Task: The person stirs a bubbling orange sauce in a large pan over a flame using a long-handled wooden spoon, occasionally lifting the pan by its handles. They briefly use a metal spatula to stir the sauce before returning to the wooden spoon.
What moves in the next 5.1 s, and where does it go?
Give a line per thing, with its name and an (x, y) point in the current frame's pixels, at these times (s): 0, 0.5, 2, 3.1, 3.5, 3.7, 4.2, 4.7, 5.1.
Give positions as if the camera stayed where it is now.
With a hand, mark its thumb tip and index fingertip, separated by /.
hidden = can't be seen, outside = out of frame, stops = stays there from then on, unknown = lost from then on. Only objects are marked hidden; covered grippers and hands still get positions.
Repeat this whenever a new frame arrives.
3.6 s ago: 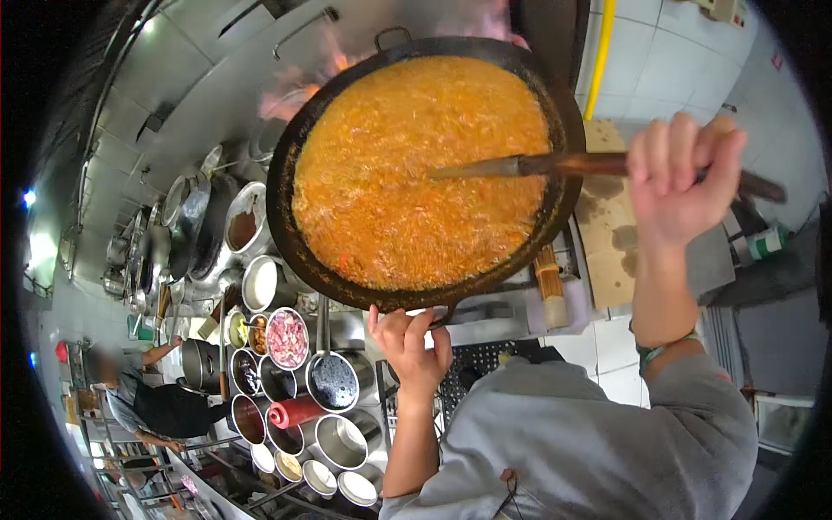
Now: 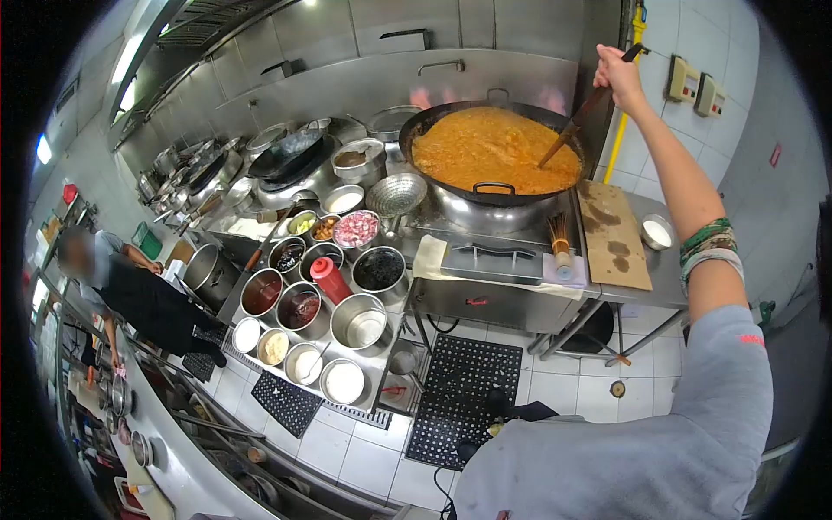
long wooden-handled metal spatula: hidden (591, 106) (543, 114) (589, 123) (551, 127) (539, 129) (582, 118) (614, 92) (602, 113)

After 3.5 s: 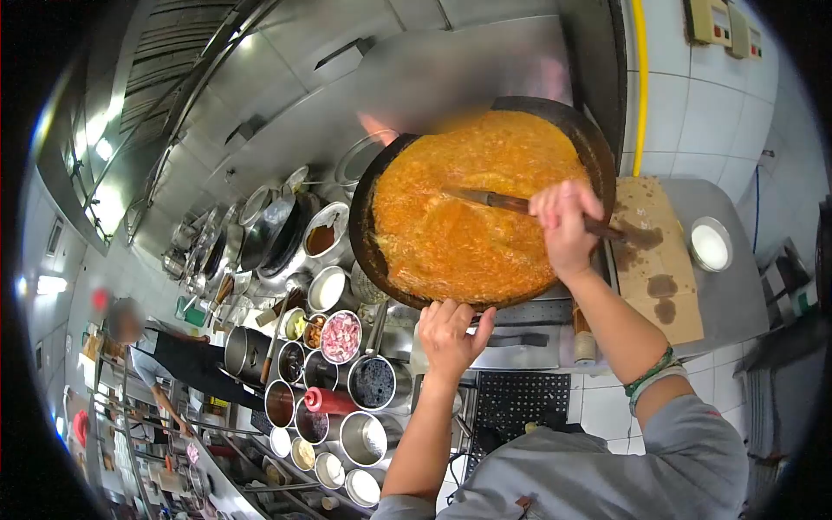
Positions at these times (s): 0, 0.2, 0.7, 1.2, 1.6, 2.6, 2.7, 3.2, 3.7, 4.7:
long wooden-handled metal spatula: (524, 207) (504, 214) (582, 167) (638, 101) (618, 138) (539, 192) (563, 186) (655, 143) (656, 151) (513, 214)
right hand: (567, 182)/(558, 209) (521, 205)/(517, 227) (610, 115)/(618, 151) outside/(686, 15) (672, 37)/(685, 72) (551, 180)/(552, 203) (579, 160)/(580, 187) (683, 66)/(696, 101) (723, 18)/(740, 53) (522, 225)/(527, 239)

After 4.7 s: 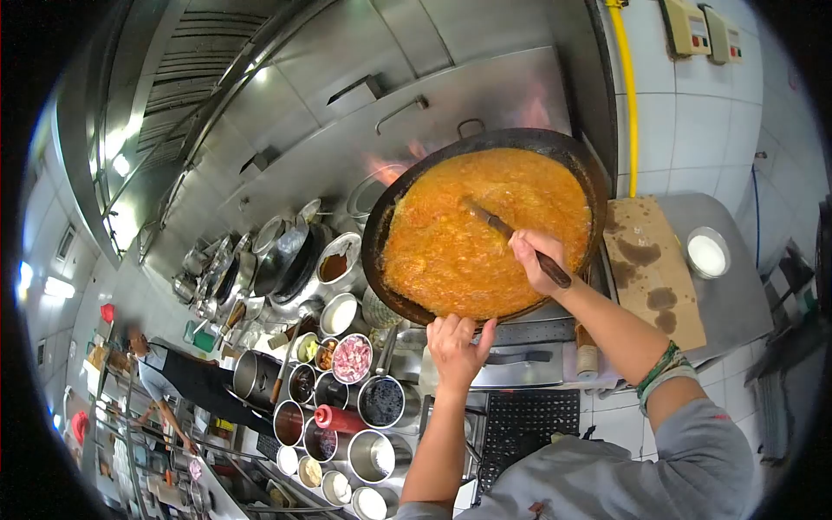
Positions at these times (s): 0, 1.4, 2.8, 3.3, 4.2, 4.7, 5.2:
long wooden-handled metal spatula: (508, 233) (628, 180) (598, 177) (636, 143) (558, 228) (538, 211) (624, 172)
right hand: (517, 241)/(522, 255) (687, 70)/(700, 102) (624, 119)/(633, 148) (666, 14)/(691, 43) (602, 194)/(598, 221) (550, 200)/(553, 223) (651, 110)/(662, 141)

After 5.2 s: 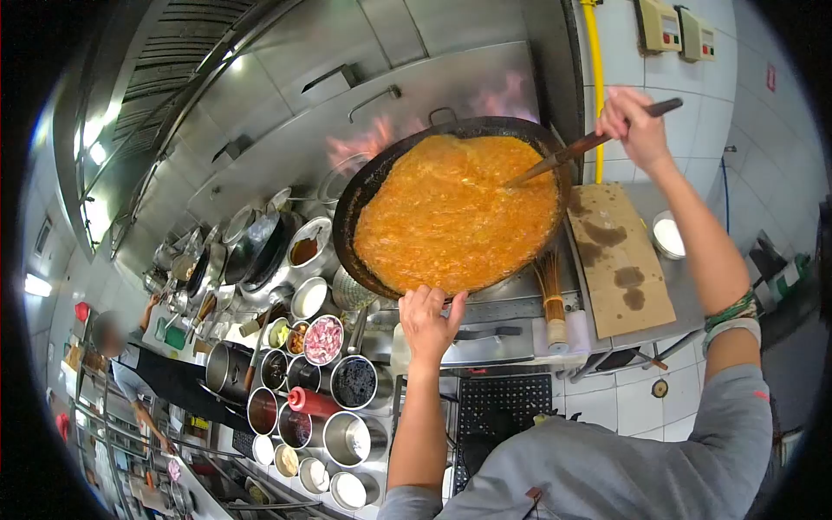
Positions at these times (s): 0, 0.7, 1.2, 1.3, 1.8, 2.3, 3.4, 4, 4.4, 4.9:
long wooden-handled metal spatula: (586, 143) (595, 138) (526, 194) (505, 206) (521, 184) (603, 132) (523, 200) (518, 196) (578, 140) (603, 123)
right hand: (612, 88)/(622, 116) (642, 41)/(658, 69) (565, 157)/(563, 182) (539, 181)/(534, 207) (535, 170)/(536, 192) (625, 64)/(641, 96) (547, 169)/(541, 193) (518, 177)/(521, 198) (582, 85)/(598, 113) (634, 8)/(658, 29)

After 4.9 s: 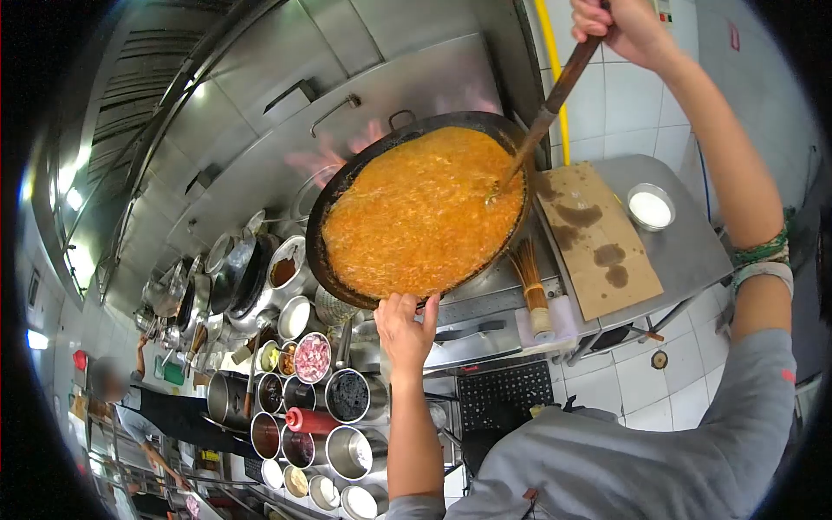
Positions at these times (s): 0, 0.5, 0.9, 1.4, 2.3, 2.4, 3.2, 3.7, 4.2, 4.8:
long wooden-handled metal spatula: (553, 104) (570, 124) (524, 193) (423, 208) (510, 104) (527, 88) (547, 147) (419, 220) (454, 160) (500, 105)
right hand: outside (615, 36)/(628, 65) (578, 163)/(571, 186) (427, 230)/(442, 240) (536, 36)/(560, 63) (548, 17)/(576, 41) (600, 91)/(605, 116) (430, 230)/(431, 237) (474, 127)/(487, 155) outside/(543, 23)

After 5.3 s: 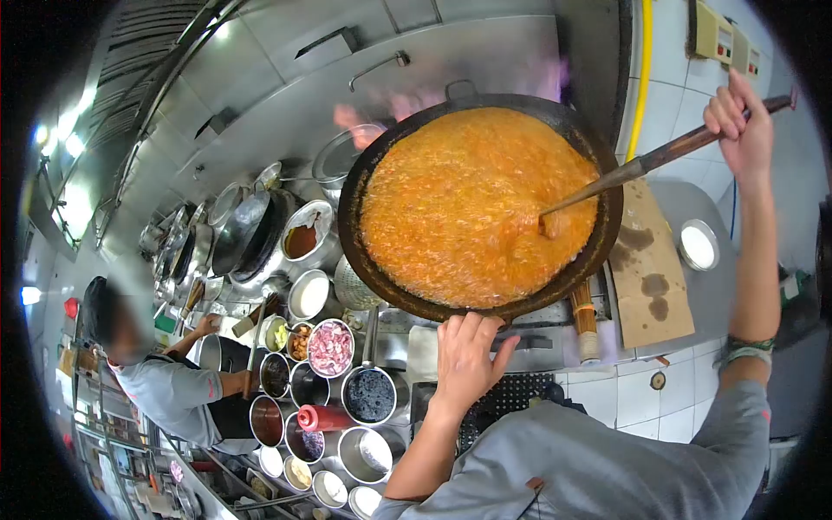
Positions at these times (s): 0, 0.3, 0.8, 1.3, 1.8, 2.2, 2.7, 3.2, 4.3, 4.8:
long wooden-handled metal spatula: (660, 156) (626, 183) (527, 227) (610, 194) (685, 139) (672, 152) (599, 182) (523, 225) (682, 140) (636, 164)
right hand: (734, 72)/(742, 107) (702, 138)/(696, 169) (542, 232)/(537, 245) (656, 157)/(655, 192) (732, 45)/(751, 86) (743, 68)/(751, 102) (669, 145)/(662, 172) (533, 239)/(530, 248) (734, 33)/(757, 74) (709, 111)/(708, 138)

